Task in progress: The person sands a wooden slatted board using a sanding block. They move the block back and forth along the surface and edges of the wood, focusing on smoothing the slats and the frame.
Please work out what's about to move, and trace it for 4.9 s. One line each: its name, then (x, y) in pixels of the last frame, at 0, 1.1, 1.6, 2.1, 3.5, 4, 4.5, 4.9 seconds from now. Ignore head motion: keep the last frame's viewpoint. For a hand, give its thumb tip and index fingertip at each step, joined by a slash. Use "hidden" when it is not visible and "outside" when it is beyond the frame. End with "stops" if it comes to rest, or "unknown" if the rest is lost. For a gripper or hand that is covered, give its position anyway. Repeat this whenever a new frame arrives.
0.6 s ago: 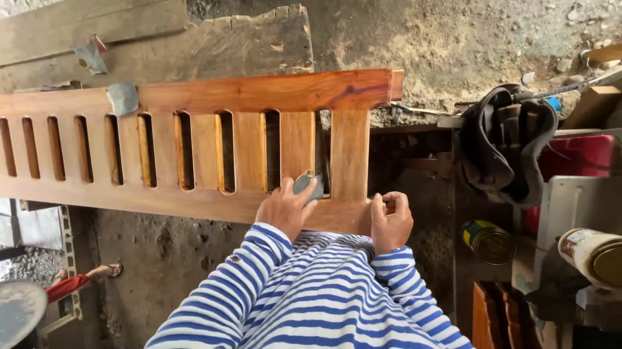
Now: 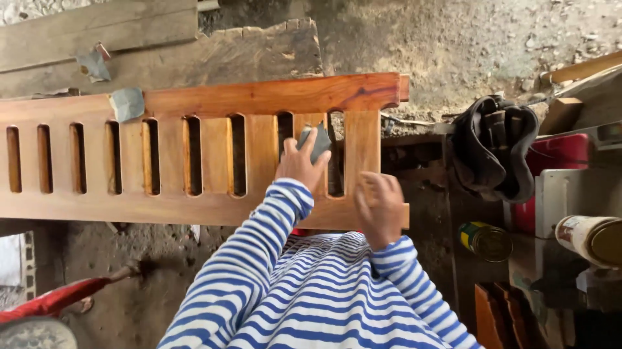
folded gray sandpaper: (315, 142) (325, 170) (318, 138) (325, 123) (316, 176) (322, 155) (319, 172) (321, 150)
left hand: (328, 153)/(314, 132) (263, 146)/(254, 121) stops
right hand: (357, 187)/(363, 174) (319, 182)/(328, 162) (311, 153)/(319, 134) (319, 142)/(324, 122) (311, 192)/(316, 170) (314, 170)/(324, 151) (314, 190)/(320, 171) (313, 168)/(319, 150)

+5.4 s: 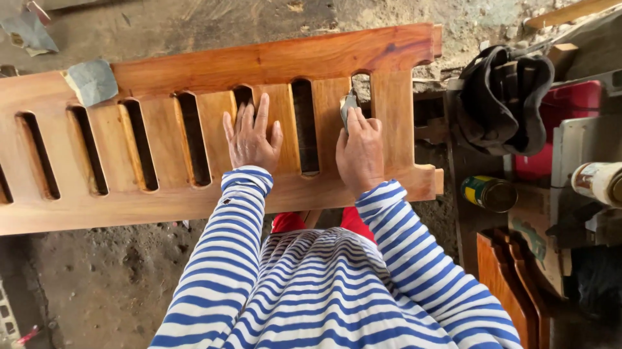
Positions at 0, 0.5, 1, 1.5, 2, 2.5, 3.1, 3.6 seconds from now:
folded gray sandpaper: (348, 111) (346, 95) (335, 116) (346, 118) (351, 104) (397, 170) (460, 188) (445, 182)
left hand: (275, 122)/(264, 93) (275, 123)/(263, 93) (276, 122)/(264, 94) (276, 122)/(264, 94) (276, 123)/(265, 95) (284, 127)/(274, 98) (356, 158)/(362, 136) (366, 189)/(363, 167)
right hand: (343, 131)/(350, 108) (342, 118)/(347, 96) (337, 136)/(337, 112) (344, 141)/(345, 117) (348, 126)/(350, 104) (395, 178)/(398, 157) (461, 182)/(464, 165) (450, 176)/(450, 160)

